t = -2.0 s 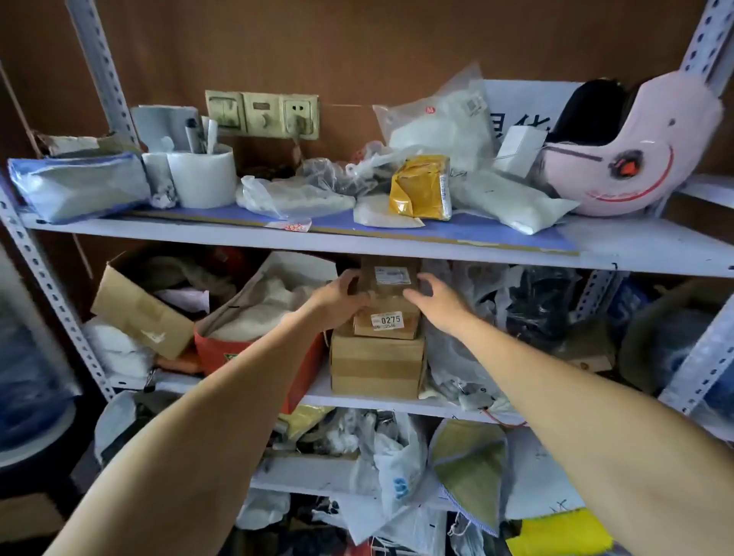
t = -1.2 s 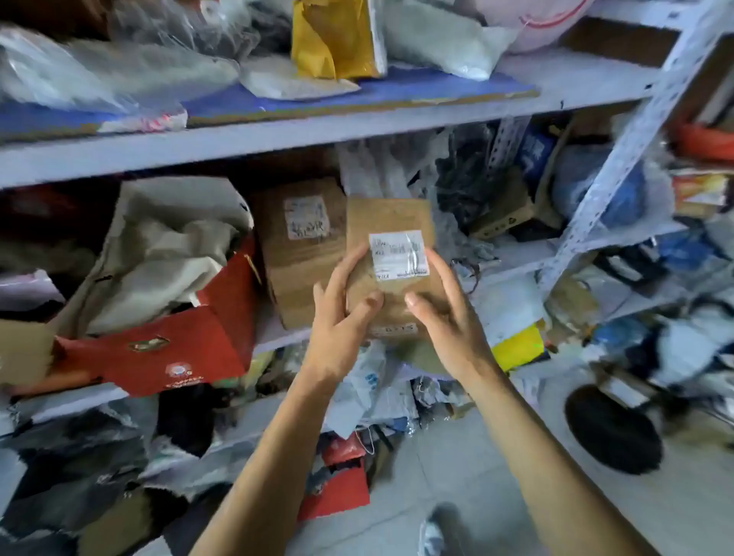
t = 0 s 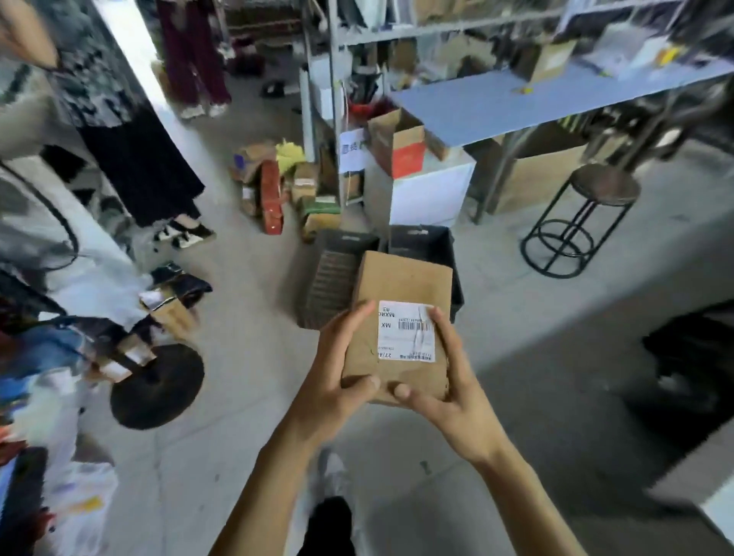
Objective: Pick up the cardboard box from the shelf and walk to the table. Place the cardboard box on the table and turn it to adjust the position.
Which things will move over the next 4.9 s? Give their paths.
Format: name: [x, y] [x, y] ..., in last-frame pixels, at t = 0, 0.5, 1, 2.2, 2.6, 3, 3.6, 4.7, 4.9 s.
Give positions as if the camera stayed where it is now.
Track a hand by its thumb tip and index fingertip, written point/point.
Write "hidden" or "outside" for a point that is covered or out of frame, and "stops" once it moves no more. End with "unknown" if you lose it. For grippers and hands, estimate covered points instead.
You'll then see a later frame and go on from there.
small sealed cardboard box: [399, 327] [546, 165] [655, 115] [622, 24] [591, 18] [564, 16] [549, 36] [555, 75] [555, 77]
left hand: [373, 381]/[374, 305] [522, 201]/[526, 172] [625, 148]/[628, 122] [606, 48]/[605, 32] [578, 43]/[573, 29] [555, 39]/[551, 24] [549, 54]/[536, 47] [556, 87]/[545, 82] [553, 92]/[542, 83]
right hand: [395, 391]/[428, 309] [535, 207]/[567, 176] [639, 152]/[667, 128] [613, 51]/[620, 36] [587, 42]/[588, 28] [562, 40]/[562, 26] [552, 55]/[542, 44] [551, 83]/[539, 78] [551, 89]/[543, 79]

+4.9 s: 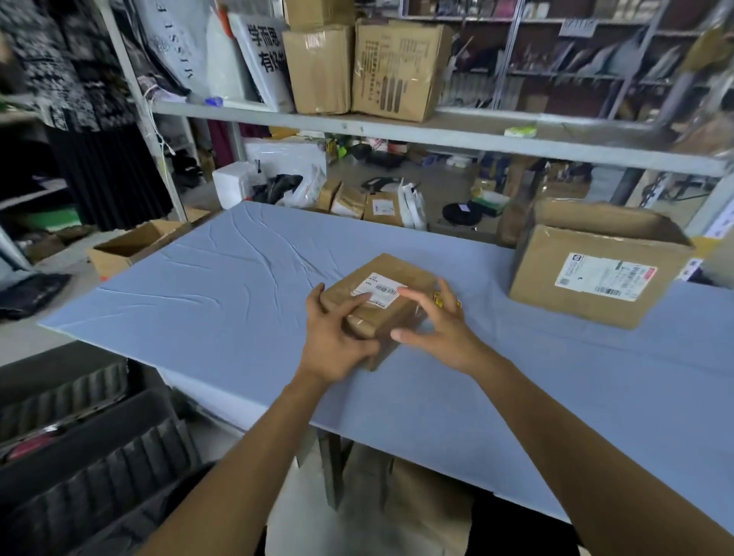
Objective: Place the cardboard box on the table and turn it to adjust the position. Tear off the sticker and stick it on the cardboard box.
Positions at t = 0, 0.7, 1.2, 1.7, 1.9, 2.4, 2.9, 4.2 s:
small sealed cardboard box: [380, 304] [357, 289] [349, 286] stops
yellow and red sticker: hidden hidden hidden [447, 308] [447, 307] [450, 307] [421, 334] [401, 348]
left hand: [381, 349]/[373, 301] [317, 297]/[333, 271] [329, 301]/[332, 286] [431, 326]/[433, 310] [429, 316]/[430, 302] [432, 317]/[437, 300] [417, 332]/[418, 327] [397, 352]/[397, 352]
right hand: [392, 334]/[394, 293] [378, 320]/[384, 275] [407, 327]/[419, 277] [457, 325]/[464, 303] [452, 306]/[462, 298] [462, 308]/[463, 304] [433, 333]/[435, 331] [404, 352]/[397, 353]

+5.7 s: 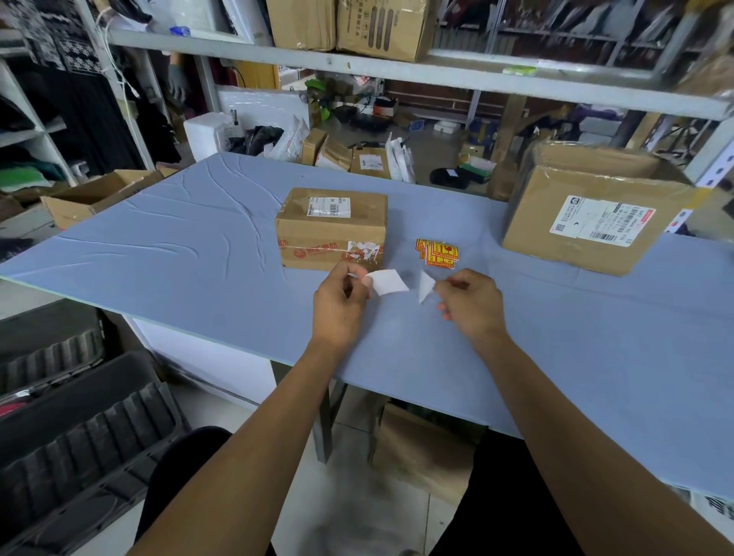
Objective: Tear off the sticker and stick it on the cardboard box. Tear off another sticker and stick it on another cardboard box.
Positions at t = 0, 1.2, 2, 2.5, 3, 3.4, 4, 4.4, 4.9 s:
yellow and red sticker: [388, 281] [366, 245] stops
white sticker backing paper: [425, 285] hidden hidden hidden [414, 287] [425, 297] [477, 298] [517, 298] [566, 249]
left hand: [364, 279]/[368, 282] [349, 237]/[340, 230] [356, 225]/[302, 202] [362, 244]/[304, 208] [347, 246]/[307, 212] [416, 295]/[418, 292] [471, 302]/[479, 297] [514, 299]/[511, 298] [548, 245]/[563, 254]
right hand: [444, 286]/[439, 291] [374, 239]/[378, 251] [367, 235]/[377, 207] [363, 236]/[379, 212] [411, 242]/[413, 228] [432, 296]/[426, 293] [477, 306]/[479, 304] [529, 299]/[525, 301] [570, 251]/[578, 259]

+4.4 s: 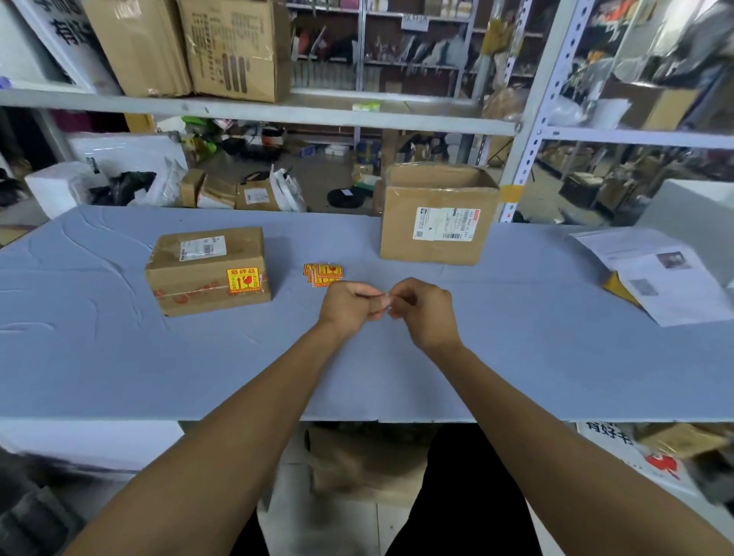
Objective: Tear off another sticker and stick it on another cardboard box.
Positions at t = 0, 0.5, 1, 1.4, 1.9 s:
white sticker backing paper: [387, 302] [415, 253] hidden hidden hidden
left hand: [385, 303]/[383, 302] [402, 252]/[414, 257] [401, 172]/[405, 174] [338, 217]/[336, 208] [192, 294]/[183, 247]
right hand: [395, 300]/[392, 303] [418, 254]/[426, 259] [465, 180]/[466, 188] [388, 204]/[391, 213] [234, 276]/[237, 234]

